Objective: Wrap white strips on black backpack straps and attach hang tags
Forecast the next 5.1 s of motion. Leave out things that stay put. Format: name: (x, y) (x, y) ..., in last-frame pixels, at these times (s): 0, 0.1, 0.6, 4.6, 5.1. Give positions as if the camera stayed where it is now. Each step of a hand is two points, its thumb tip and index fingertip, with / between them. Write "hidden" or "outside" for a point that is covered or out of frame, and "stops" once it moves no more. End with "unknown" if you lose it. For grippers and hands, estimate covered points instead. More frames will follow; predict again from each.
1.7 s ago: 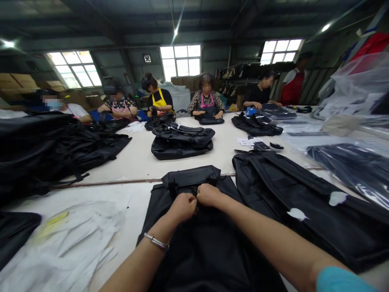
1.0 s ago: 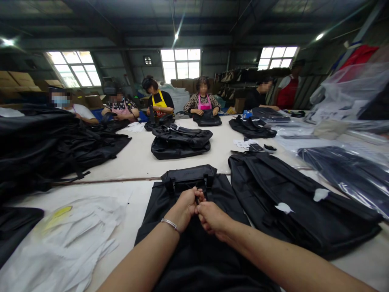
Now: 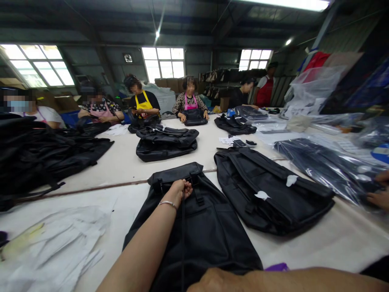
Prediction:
black backpack: (188, 231) (188, 230) (186, 228) (181, 200) (180, 224)
right hand: outside outside (195, 200)/(193, 202) (181, 197)/(181, 197) (182, 210)/(177, 205)

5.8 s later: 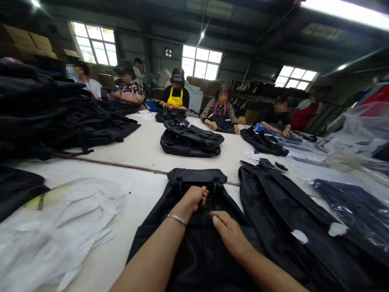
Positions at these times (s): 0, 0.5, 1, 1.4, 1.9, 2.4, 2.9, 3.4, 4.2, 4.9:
black backpack: (198, 237) (200, 238) (198, 240) (195, 238) (203, 237) (204, 205) (202, 201) (201, 209) (200, 203) (199, 200)
left hand: (205, 187)/(208, 191) (199, 190)/(199, 194) (213, 208)/(212, 218) (211, 227)/(212, 246) (201, 207)/(206, 201) (199, 200)/(202, 201) (199, 200)/(201, 198) (197, 197)/(197, 194) (197, 188)/(197, 192) (191, 198)/(194, 202)
right hand: (213, 219)/(209, 217) (205, 188)/(201, 193) (201, 186)/(199, 188) (198, 187)/(196, 188) (211, 214)/(205, 217) unknown

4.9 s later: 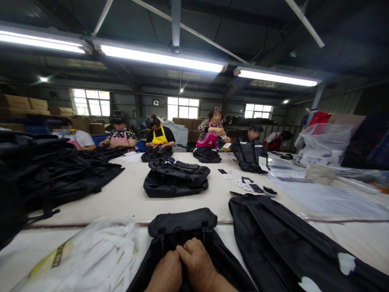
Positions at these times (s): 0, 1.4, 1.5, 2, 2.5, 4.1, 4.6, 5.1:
black backpack: (187, 260) outside outside outside outside (193, 249) (196, 245) (194, 245)
left hand: (177, 258)/(183, 264) (181, 234)/(181, 238) (180, 234)/(181, 238) (182, 238)/(182, 240) (186, 243)/(183, 250) (184, 239)/(189, 233) unknown
right hand: (185, 255)/(178, 251) (195, 246)/(186, 242) (194, 246)/(186, 241) (194, 251)/(185, 247) (196, 244)/(192, 241) (193, 243)/(192, 246) (194, 240)/(192, 244) (194, 240)/(194, 244)

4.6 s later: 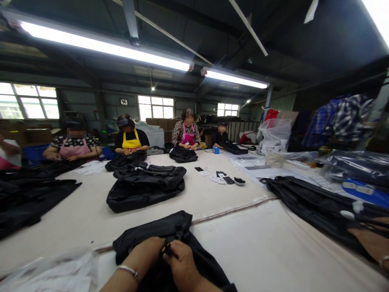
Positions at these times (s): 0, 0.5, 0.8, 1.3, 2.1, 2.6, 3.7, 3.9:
black backpack: (167, 260) (167, 259) (166, 256) (164, 258) (165, 268) outside outside outside
right hand: (164, 255)/(163, 260) (165, 255)/(166, 259) (165, 256)/(163, 257) (163, 261)/(161, 262) (165, 258)/(163, 262) (164, 283)/(151, 289) (168, 284)/(152, 291) (168, 283)/(153, 290)

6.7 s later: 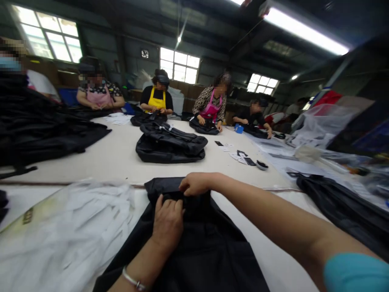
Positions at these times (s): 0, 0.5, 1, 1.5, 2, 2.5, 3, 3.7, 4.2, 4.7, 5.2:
black backpack: (184, 242) (186, 227) (188, 214) (185, 246) (189, 226) (188, 218) (189, 259) (190, 256) (196, 255) (189, 250) (195, 247)

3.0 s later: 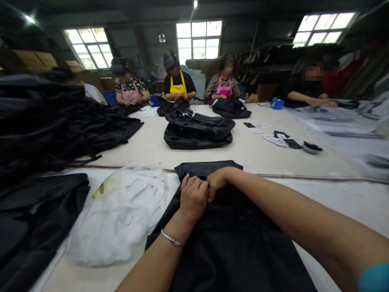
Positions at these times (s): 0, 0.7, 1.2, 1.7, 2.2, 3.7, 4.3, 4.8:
black backpack: (219, 234) (219, 231) (225, 231) (218, 225) (224, 225) (214, 230) (214, 227) (220, 224)
left hand: (207, 188)/(208, 185) (220, 200)/(220, 189) (212, 186)/(212, 182) (211, 184)/(212, 177) (210, 182)/(211, 177) (187, 182)/(189, 179) (179, 177)/(179, 175) (208, 183)/(213, 181)
right hand: (209, 204)/(210, 196) (242, 177)/(239, 180) (235, 181)/(230, 184) (236, 180)/(235, 182) (240, 171)/(239, 175) (235, 182)/(235, 184) (234, 181)/(234, 184) (235, 180)/(236, 181)

